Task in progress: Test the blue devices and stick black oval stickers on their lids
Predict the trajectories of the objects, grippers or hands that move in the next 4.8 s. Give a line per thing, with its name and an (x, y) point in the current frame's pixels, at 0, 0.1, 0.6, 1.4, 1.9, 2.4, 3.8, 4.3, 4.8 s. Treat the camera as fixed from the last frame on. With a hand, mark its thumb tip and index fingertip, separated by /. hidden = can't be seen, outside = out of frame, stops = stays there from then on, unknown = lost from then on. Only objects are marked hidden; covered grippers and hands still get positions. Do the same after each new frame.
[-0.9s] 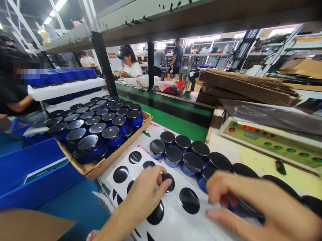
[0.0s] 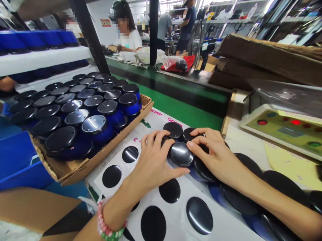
black oval sticker: (199, 215) (199, 215) (199, 215) (200, 221) (195, 223) (225, 146) (193, 137) stops
left hand: (186, 169)/(175, 144) (186, 169)/(175, 144) (187, 168)/(175, 144) (187, 168)/(196, 151) (185, 168)/(190, 148) (187, 147)/(188, 131) (192, 146)/(189, 131) (192, 147)/(189, 132) (196, 147)/(191, 129)
right hand: (188, 142)/(191, 151) (188, 143)/(191, 151) (188, 144)/(192, 150) (206, 233)/(201, 221) outside (247, 137)/(246, 143) (199, 129)/(206, 135) (194, 128)/(200, 129) (193, 132)/(197, 135)

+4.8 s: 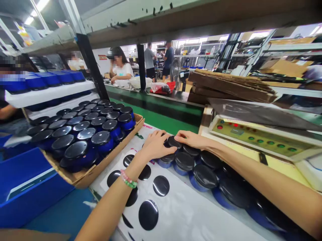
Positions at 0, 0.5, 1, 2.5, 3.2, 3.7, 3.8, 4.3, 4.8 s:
black oval sticker: (148, 214) (148, 216) hidden (152, 149) (152, 151) (151, 151) (151, 151) (150, 150) (150, 148)
left hand: (177, 147)/(173, 136) (143, 170)/(145, 171) (143, 173)/(145, 175) (154, 161)/(151, 143) (154, 161)/(151, 143) (154, 162)/(151, 143) (154, 162)/(151, 143) (154, 159)/(151, 139) (154, 158)/(158, 145)
right hand: (173, 137)/(178, 140) (148, 235)/(134, 214) (154, 223)/(142, 240) (151, 137)/(156, 144) (152, 141)/(156, 146) (152, 141)/(156, 145) (152, 142)/(156, 145) (150, 142)/(153, 144) (169, 193)/(153, 193)

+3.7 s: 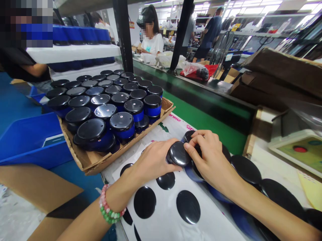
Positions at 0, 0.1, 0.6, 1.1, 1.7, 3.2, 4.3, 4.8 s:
black oval sticker: (188, 206) (188, 206) (188, 206) (186, 214) (276, 189) (196, 139) stops
blue device with black lid: (190, 137) (190, 137) (190, 137) (190, 137) (190, 137) (192, 143) stops
left hand: (182, 170)/(182, 144) (182, 170)/(182, 144) (182, 167)/(183, 139) (183, 166)/(194, 150) (188, 161)/(193, 141) (188, 132)/(196, 131) stops
right hand: (187, 144)/(191, 149) (187, 144)/(191, 149) (184, 144)/(186, 147) (205, 231)/(179, 218) (281, 209)/(276, 214) (202, 129)/(207, 138) (202, 130)/(206, 138) (203, 132)/(207, 138)

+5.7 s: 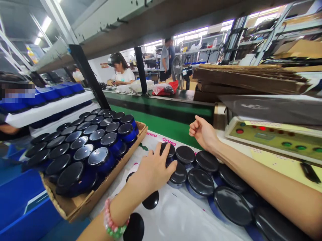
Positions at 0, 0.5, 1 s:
blue device with black lid: (155, 167) (152, 167) (146, 117)
blue device with black lid: (169, 152) (167, 152) (152, 113)
left hand: (172, 160)/(171, 145) (174, 163)/(166, 142) (160, 111)/(157, 108)
right hand: (196, 113)/(199, 127) (198, 113)/(193, 119) (195, 115)/(190, 119)

